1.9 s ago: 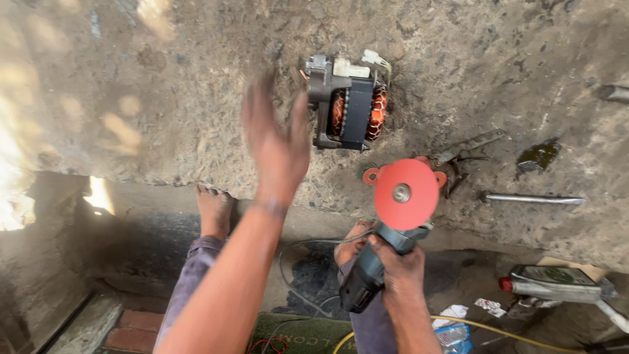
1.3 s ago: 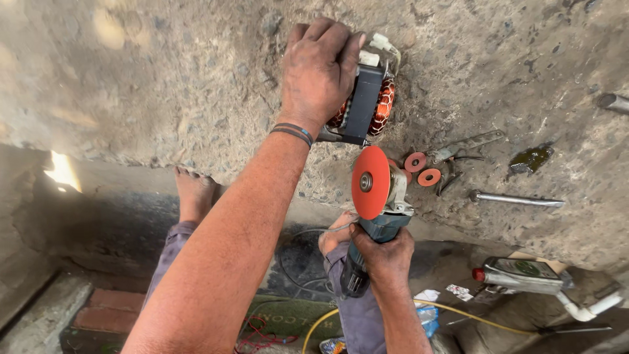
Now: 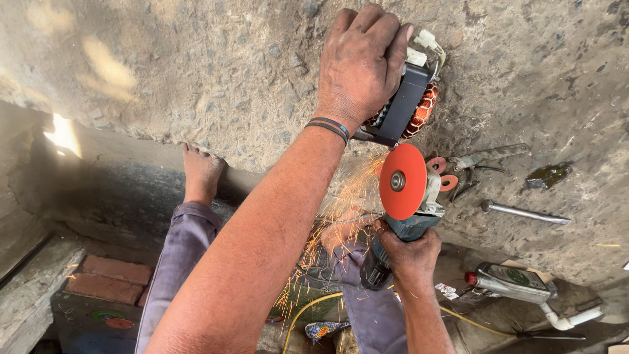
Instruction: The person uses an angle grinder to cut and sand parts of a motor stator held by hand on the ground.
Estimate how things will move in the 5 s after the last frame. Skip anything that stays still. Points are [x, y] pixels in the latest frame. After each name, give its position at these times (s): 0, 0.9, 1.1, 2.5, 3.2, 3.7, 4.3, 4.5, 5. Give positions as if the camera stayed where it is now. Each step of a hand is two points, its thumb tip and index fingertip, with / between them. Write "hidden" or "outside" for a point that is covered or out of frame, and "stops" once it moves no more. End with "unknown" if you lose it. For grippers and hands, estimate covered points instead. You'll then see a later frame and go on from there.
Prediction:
left hand: [409, 29]/[395, 36] [406, 29]/[395, 32] [406, 29]/[397, 29] [404, 29]/[403, 23] [404, 32]/[400, 32] [403, 33]/[398, 38] [407, 33]/[399, 46] [408, 33]/[400, 46] [407, 35]/[402, 40]

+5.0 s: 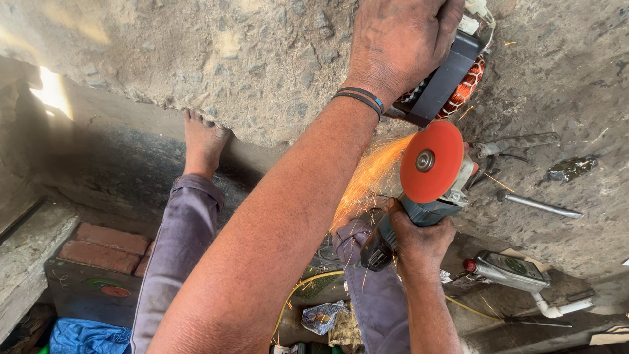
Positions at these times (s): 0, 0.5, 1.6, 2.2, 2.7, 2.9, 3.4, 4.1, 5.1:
left hand: outside/[450, 5] [460, 0]/[451, 7] outside/[448, 11] [463, 1]/[448, 15] [460, 1]/[441, 18] [462, 1]/[441, 19] [460, 2]/[438, 19] [463, 3]/[435, 33] [466, 1]/[441, 19]

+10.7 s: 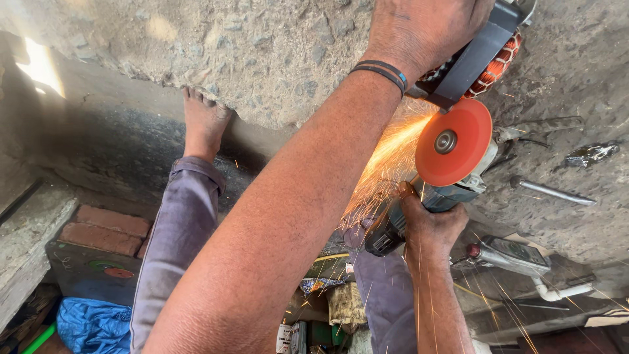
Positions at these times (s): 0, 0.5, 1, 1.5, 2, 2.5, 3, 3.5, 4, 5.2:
angle grinder with red disc: [442, 181] [456, 194] [420, 192] [414, 184] [416, 183] [416, 182] [416, 181] [419, 181] [427, 177] [414, 180]
right hand: [403, 189]/[428, 177] [411, 195]/[426, 183] [390, 196]/[404, 187] [385, 191]/[398, 183] [388, 189]/[402, 183] [385, 189]/[396, 181] [385, 186]/[399, 179] [385, 182]/[403, 175] [389, 180]/[406, 172] [383, 185]/[396, 176]

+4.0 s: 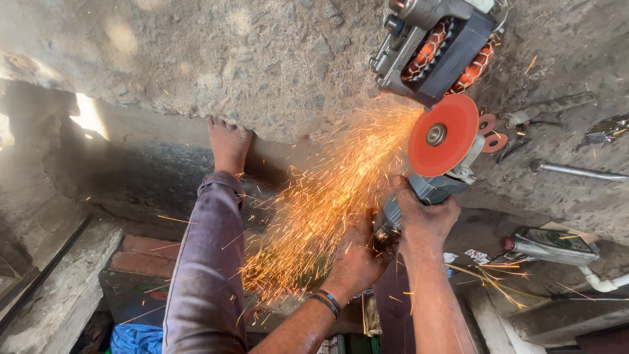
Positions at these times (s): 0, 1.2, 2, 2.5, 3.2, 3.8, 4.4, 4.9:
angle grinder with red disc: [434, 175] [422, 178] [421, 182] [439, 205] [418, 235] [428, 234] [429, 228] [423, 223]
motor stator with copper windings: [437, 47] [437, 47] [437, 47] [437, 47] [437, 47] [431, 31] [440, 31] [418, 79]
left hand: [392, 250]/[372, 215] [391, 252]/[370, 213] [390, 254]/[368, 212] [383, 266]/[368, 224] [353, 132]/[355, 72] [378, 77]/[406, 38] [395, 68]/[418, 47] [410, 59]/[419, 36]
right hand: [396, 181]/[412, 172] [391, 186]/[403, 177] [390, 190]/[406, 180] [406, 208]/[418, 197] [395, 233]/[400, 223] [406, 233]/[414, 221] [408, 230]/[413, 219] [401, 224]/[408, 212]

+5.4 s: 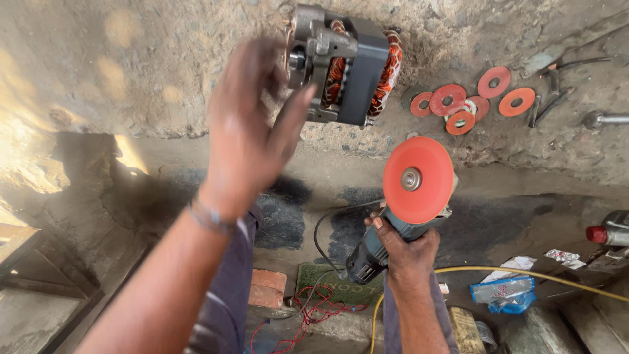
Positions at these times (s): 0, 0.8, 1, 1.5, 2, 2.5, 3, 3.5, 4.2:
angle grinder with red disc: [407, 213] [392, 208] [392, 208] [390, 208] [392, 207] [396, 207] [398, 206] [399, 206] [404, 208]
left hand: [303, 103]/[285, 77] [386, 274]/[367, 241] [385, 274]/[367, 241] [384, 273]/[369, 243] [382, 273]/[369, 242] [384, 273]/[370, 243] [386, 274]/[370, 243] [388, 275]/[374, 242] [282, 159]/[270, 142]
right hand: [376, 222]/[386, 206] [366, 219]/[373, 206] [367, 219]/[374, 205] stops

